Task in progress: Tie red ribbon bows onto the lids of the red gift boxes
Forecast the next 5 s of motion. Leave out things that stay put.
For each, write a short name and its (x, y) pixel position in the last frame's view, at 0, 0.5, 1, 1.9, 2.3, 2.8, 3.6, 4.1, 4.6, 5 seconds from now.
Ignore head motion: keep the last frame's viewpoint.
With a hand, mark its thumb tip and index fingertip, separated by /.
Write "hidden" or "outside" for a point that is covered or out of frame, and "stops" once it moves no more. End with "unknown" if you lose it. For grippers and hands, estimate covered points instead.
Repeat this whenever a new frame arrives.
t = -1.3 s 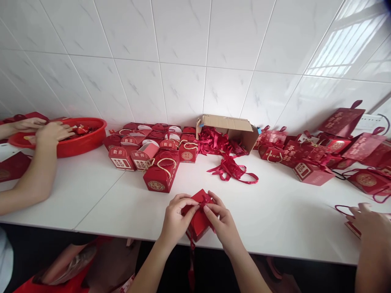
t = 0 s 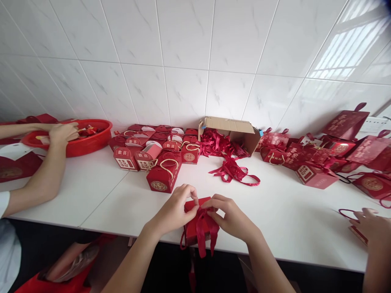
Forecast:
left hand: (195, 205)/(197, 200) (190, 201)/(195, 199) (195, 212)/(197, 211) (202, 211)/(199, 210) (192, 204)/(195, 212) (195, 208)/(195, 213) (207, 210)/(203, 213) (208, 213)/(203, 208) stops

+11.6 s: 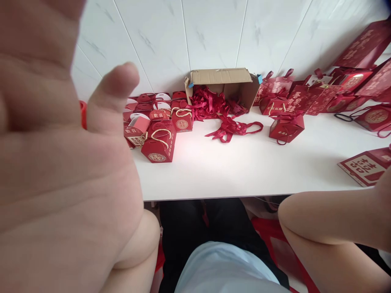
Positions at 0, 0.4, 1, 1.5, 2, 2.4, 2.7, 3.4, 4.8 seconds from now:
red gift box with gold rope handle: (159, 142) (159, 145) (188, 164) (216, 179) (214, 178) (215, 179) (214, 173) (212, 137) (209, 139)
red satin ribbon: hidden hidden hidden hidden hidden (226, 131) (230, 119) (247, 126) (231, 133)

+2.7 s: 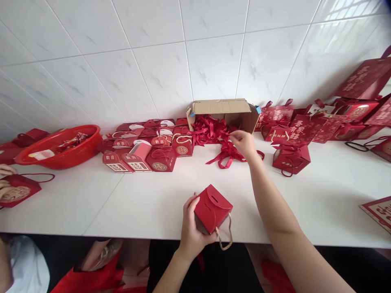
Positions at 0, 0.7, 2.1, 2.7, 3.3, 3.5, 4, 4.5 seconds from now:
red gift box with gold rope handle: (212, 209) (210, 170) (208, 171) stops
red satin ribbon: (231, 148) (244, 165) (231, 166) (229, 165) (230, 166) (231, 166) (230, 168) (233, 173)
left hand: (214, 225)/(198, 197) (207, 169)/(204, 150) (211, 165)/(208, 164) (211, 164)/(208, 163) (210, 164)/(208, 164) (210, 165)/(208, 164) (210, 164)/(207, 164) (206, 159)/(207, 162)
right hand: (232, 138)/(230, 137) (250, 138)/(254, 143) (225, 154)/(235, 157) (220, 151)/(232, 156) (223, 152)/(235, 156) (223, 152)/(234, 155) (220, 155)/(229, 158) (216, 156)/(219, 159)

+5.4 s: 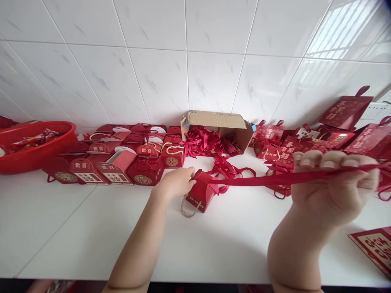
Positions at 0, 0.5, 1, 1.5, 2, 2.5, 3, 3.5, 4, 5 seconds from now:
red gift box with gold rope handle: (201, 192) (205, 194) (207, 197) (208, 198) (206, 198) (207, 196) stops
red satin ribbon: (269, 180) (219, 191) (219, 193) (221, 196) (219, 195) (175, 162) (204, 184) (214, 178) (213, 178) (209, 178)
left hand: (194, 181)/(191, 183) (197, 175)/(190, 184) (199, 178)/(198, 180) (198, 180)/(198, 181) (198, 175)/(194, 183) (131, 136)/(128, 136) (189, 191)/(185, 188) (196, 188)/(189, 189) (193, 193)/(186, 191) (195, 184)/(184, 187)
right hand: (347, 169)/(345, 167) (209, 171)/(210, 177) (204, 174)/(206, 181) (205, 176)/(205, 181) (202, 177)/(202, 182) (232, 185)/(229, 181) (214, 195)/(216, 180) (228, 176)/(228, 181) (233, 178)/(222, 176) (223, 171)/(236, 175)

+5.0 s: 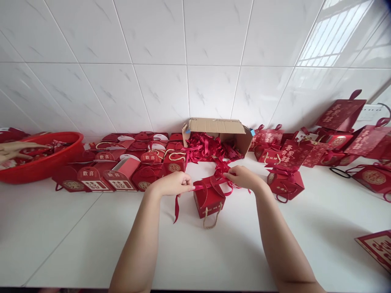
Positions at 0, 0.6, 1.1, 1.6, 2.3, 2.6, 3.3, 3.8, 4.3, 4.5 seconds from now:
red gift box with gold rope handle: (209, 198) (209, 198) (209, 198) (209, 198) (205, 203) (206, 214) (202, 219) stops
red satin ribbon: (211, 182) (208, 183) (213, 182) (214, 182) (210, 185) (213, 194) (212, 180) (211, 185) (203, 187) (202, 187)
left hand: (197, 188)/(187, 192) (185, 176)/(170, 185) (173, 158)/(171, 169) (179, 152)/(184, 151) (185, 160)/(184, 154) (189, 166)/(189, 161) (197, 178)/(198, 178) (206, 178)/(197, 167) (200, 176)/(201, 166) (198, 176)/(201, 169)
right hand: (224, 176)/(237, 179) (233, 171)/(252, 178) (241, 154)/(239, 167) (268, 143)/(243, 151) (241, 160)/(243, 149) (243, 169)/(242, 164) (227, 177)/(227, 159) (211, 198)/(207, 181) (222, 184)/(206, 190) (222, 184)/(206, 191)

